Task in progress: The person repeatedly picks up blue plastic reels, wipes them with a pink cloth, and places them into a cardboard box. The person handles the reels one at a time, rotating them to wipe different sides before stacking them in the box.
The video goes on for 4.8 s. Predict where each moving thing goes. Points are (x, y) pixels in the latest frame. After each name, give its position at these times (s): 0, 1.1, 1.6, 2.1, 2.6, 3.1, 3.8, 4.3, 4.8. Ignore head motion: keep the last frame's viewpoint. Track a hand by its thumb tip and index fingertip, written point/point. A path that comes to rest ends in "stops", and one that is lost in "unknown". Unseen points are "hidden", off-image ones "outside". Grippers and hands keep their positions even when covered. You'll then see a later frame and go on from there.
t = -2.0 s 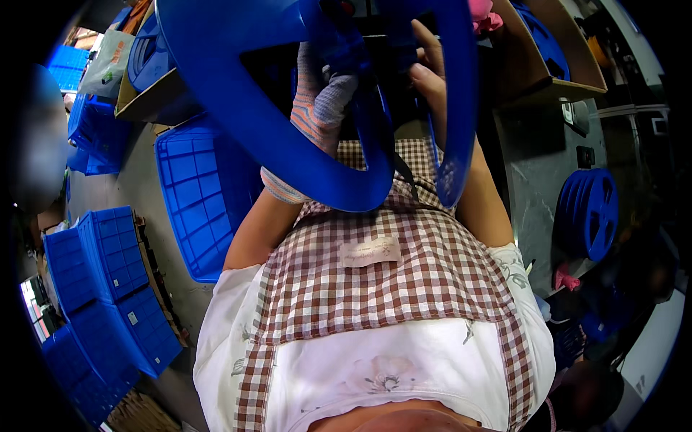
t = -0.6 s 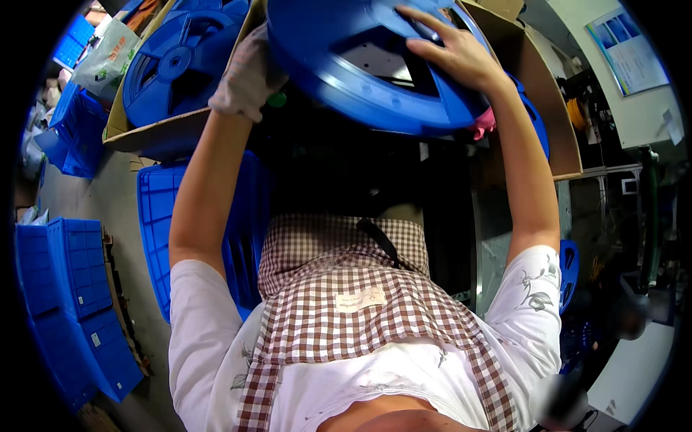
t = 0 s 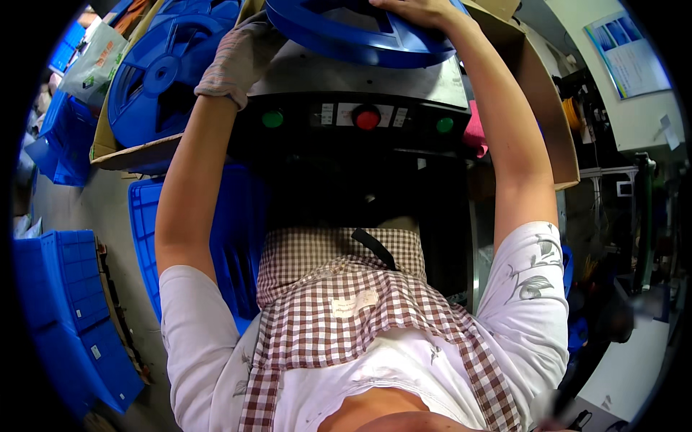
blue plastic reel: (362, 13) (330, 11) (330, 11) (335, 3) (152, 256) (234, 270) hidden hidden hidden
blue reel half with hub: hidden (520, 135) (543, 147) (619, 173) (580, 211) (528, 167) (539, 173) (483, 161) (385, 169)
flat blue reel half: (162, 76) (162, 76) (162, 76) (162, 76) hidden hidden (158, 80) (145, 54) (360, 186)
left hand: (281, 37)/(284, 17) (200, 169)/(197, 146) (218, 122)/(219, 93) (273, 19)/(293, 1) (111, 267)/(107, 247) (215, 279)/(215, 274) (162, 94)/(141, 82) (145, 83)/(122, 58) (340, 171)/(387, 187)
right hand: (380, 0)/outside (510, 146)/(525, 142) (535, 145)/(553, 143) (610, 186)/(602, 168) (582, 247)/(569, 201) (543, 204)/(512, 161) (538, 213)/(512, 168) (490, 191)/(498, 158) (412, 179)/(364, 166)

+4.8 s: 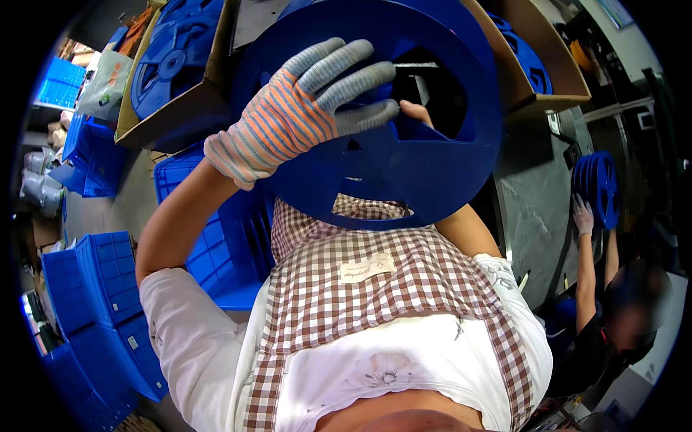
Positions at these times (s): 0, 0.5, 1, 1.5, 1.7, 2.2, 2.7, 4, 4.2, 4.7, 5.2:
blue reel half with hub: (389, 92) (435, 99) (428, 97) (339, 82) (285, 117) (335, 78) (286, 89) outside stops
flat blue reel half: (362, 113) (361, 135) (313, 140) (241, 126) (245, 135) (278, 110) (266, 113) outside stops
left hand: (337, 100)/(392, 107) (333, 131)/(350, 98) (347, 164)/(353, 145) (269, 145)/(285, 126) (268, 141)/(284, 123) (282, 118)/(297, 109) (312, 127)/(284, 88) (239, 50)/(227, 32) (258, 66)/(231, 49) (232, 77)/(218, 72) (228, 97)/(213, 90)
right hand: (421, 98)/(365, 93) (422, 128)/(382, 87) (375, 147)/(345, 87) (336, 109)/(328, 67) (310, 124)/(304, 78) (319, 107)/(316, 68) (323, 112)/(323, 48) outside (421, 46)/(438, 14) (505, 38)/(512, 33) (517, 97)/(530, 77)

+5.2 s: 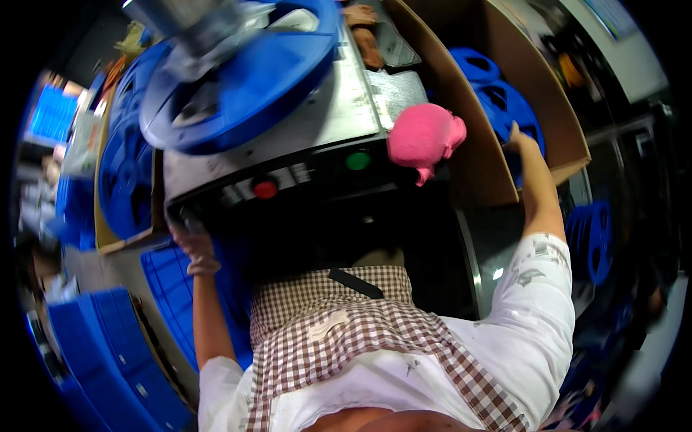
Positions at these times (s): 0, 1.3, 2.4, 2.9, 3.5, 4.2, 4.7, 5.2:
blue reel half with hub: (510, 124) (572, 289) (488, 253) (461, 242) (426, 274) (473, 297) (417, 255) (436, 253)
flat blue reel half: (124, 178) hidden (104, 171) (114, 147) (393, 278) (411, 252) (325, 200) (351, 215)
right hand: (500, 150)/(516, 121) (564, 317)/(550, 256) (484, 309)/(474, 269) (437, 282)/(415, 254) (407, 286)/(363, 272) (389, 315)/(420, 273) (390, 295)/(413, 245) (388, 297)/(402, 251)

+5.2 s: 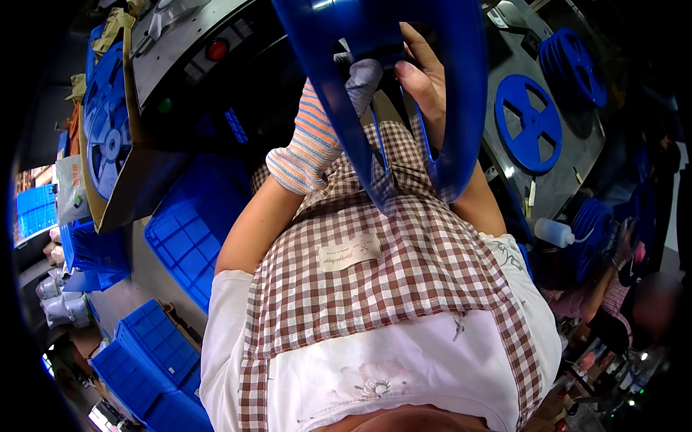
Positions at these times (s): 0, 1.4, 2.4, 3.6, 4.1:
blue reel half with hub: (438, 49) (438, 33) outside outside outside
flat blue reel half: (335, 59) (361, 49) outside stops
left hand: (369, 85)/(359, 53) (350, 49)/(351, 28) (144, 44)/(140, 30) (155, 134)/(144, 130) (156, 157)/(142, 155)
right hand: (398, 62)/(394, 21) (383, 66)/(374, 15) outside outside (454, 4)/outside

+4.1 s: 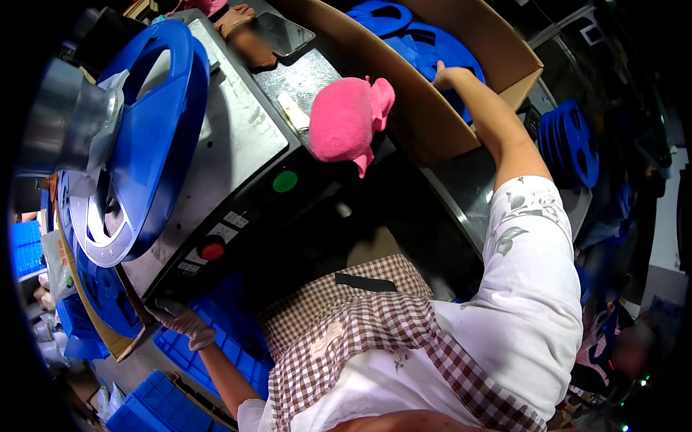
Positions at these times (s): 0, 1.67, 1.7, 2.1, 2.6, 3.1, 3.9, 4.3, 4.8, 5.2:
blue reel half with hub: (130, 140) (182, 423) outside (263, 373) hidden hidden hidden hidden hidden hidden
flat blue reel half: (157, 149) (196, 427) outside (271, 365) hidden hidden hidden hidden hidden hidden
blue reel half with hub: (443, 67) (505, 251) (499, 252) (445, 309) (488, 320) (462, 336) (431, 299) (342, 352) (332, 353) (334, 323)
flat blue reel half: (106, 294) hidden hidden hidden (100, 298) (74, 326) (386, 308) (279, 315) (227, 321) (250, 303)
left hand: (160, 302)/(146, 300) outside/(141, 428) outside (244, 381)/(242, 375) (111, 329)/(86, 326) (91, 353)/(63, 354) (365, 403)/(321, 377) (329, 385)/(281, 317) (287, 369)/(258, 338) (304, 334)/(288, 307)
right hand: (422, 89)/(437, 62) (520, 296)/(473, 256) (520, 295)/(471, 255) (482, 326)/(415, 283) (498, 354)/(447, 303) (489, 362)/(426, 333) (378, 325)/(346, 264) (323, 358)/(294, 311) (328, 378)/(298, 333) (322, 372)/(290, 319)

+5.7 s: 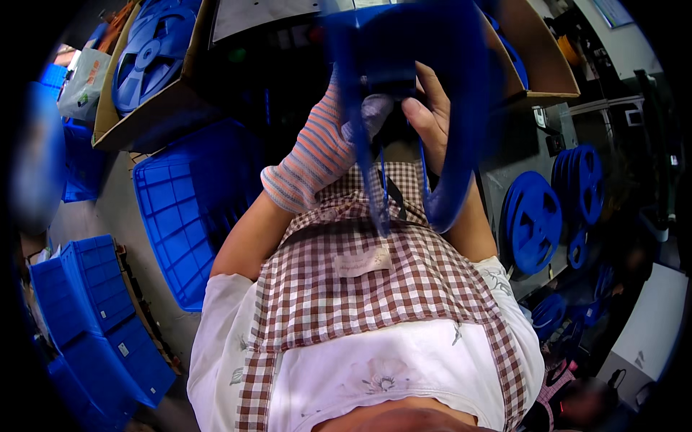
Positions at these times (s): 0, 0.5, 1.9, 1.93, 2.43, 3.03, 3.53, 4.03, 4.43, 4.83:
blue reel half with hub: (443, 76) outside outside outside outside outside outside (136, 217) (202, 237) hidden
flat blue reel half: (355, 81) (319, 23) outside outside outside outside outside (146, 221) (214, 233) hidden
blue reel half with hub: hidden hidden (511, 51) (511, 51) (506, 65) (528, 78) (614, 84) (571, 120) (527, 51) (535, 52)
left hand: (379, 103)/(360, 52) (216, 39)/(231, 17) (222, 68)/(201, 62) (218, 67)/(200, 62) (173, 126)/(164, 122) (212, 82)/(196, 70) outside (100, 215)/(95, 207) (187, 246)/(184, 238) (156, 70)/(157, 55)
right hand: (397, 106)/(404, 46) (352, 1)/outside (422, 21)/outside (430, 14)/outside (489, 75)/(498, 78) (511, 67)/(524, 69) (615, 103)/(596, 74) (578, 153)/(547, 96) (548, 105)/(503, 53) (550, 102)/(506, 52)

